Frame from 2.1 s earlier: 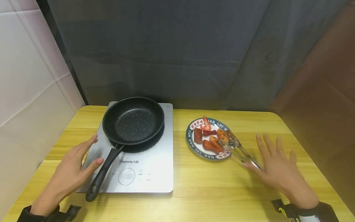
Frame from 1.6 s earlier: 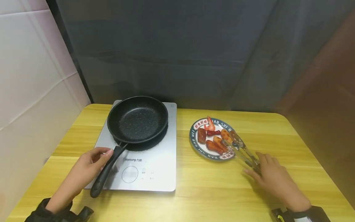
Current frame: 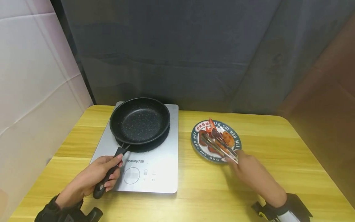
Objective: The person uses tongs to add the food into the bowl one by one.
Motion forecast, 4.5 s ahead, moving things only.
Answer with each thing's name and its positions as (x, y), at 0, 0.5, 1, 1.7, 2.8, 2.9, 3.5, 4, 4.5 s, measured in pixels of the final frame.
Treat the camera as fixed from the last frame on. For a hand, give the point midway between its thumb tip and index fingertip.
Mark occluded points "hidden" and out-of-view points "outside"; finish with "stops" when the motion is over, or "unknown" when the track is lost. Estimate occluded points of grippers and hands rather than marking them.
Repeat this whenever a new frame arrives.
metal tongs: (221, 147) (215, 146) (211, 143) (211, 139) (194, 121) (190, 120) (156, 126) (145, 130) (142, 133)
rectangular brown pork rib: (202, 137) (202, 137) (202, 135) (202, 133) (182, 116) (178, 114) (145, 122) (135, 131) (132, 135)
right hand: (236, 157) (231, 158) (226, 156) (226, 152) (211, 132) (207, 131) (177, 137) (166, 140) (163, 143)

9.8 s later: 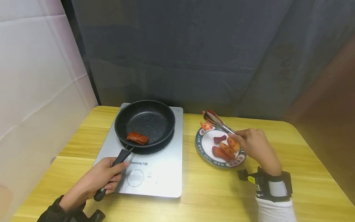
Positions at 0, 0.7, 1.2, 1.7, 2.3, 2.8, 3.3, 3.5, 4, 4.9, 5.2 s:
metal tongs: (221, 124) (179, 120) (164, 127) (165, 128) (164, 131) (168, 127) (200, 125) (212, 128) (226, 139) (239, 142) (236, 142)
orange shrimp: (207, 122) (167, 124) (156, 132) (156, 135) stops
right hand: (235, 135) (198, 133) (184, 137) (182, 138) (181, 138) (185, 137) (215, 135) (225, 143) (239, 148) (253, 147) (249, 148)

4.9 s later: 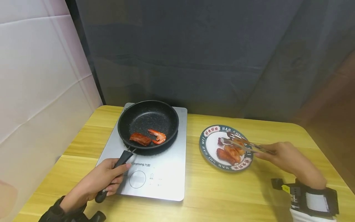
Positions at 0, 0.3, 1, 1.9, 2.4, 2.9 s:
metal tongs: (246, 145) (243, 145) (238, 142) (234, 138) (220, 129) hidden
small dark red meat piece: (222, 142) (222, 142) (220, 137) (215, 131) (199, 122) hidden
right hand: (261, 151) (257, 151) (254, 151) (251, 146) (238, 141) unknown

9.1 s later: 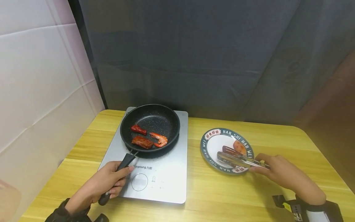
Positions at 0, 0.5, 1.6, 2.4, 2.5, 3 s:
metal tongs: (242, 159) (242, 159) (234, 150) (193, 122) (188, 121) hidden
brown chicken drumstick: (226, 157) (226, 157) (220, 146) (178, 121) (173, 120) hidden
right hand: (256, 167) (255, 167) (246, 155) (207, 130) (201, 127) unknown

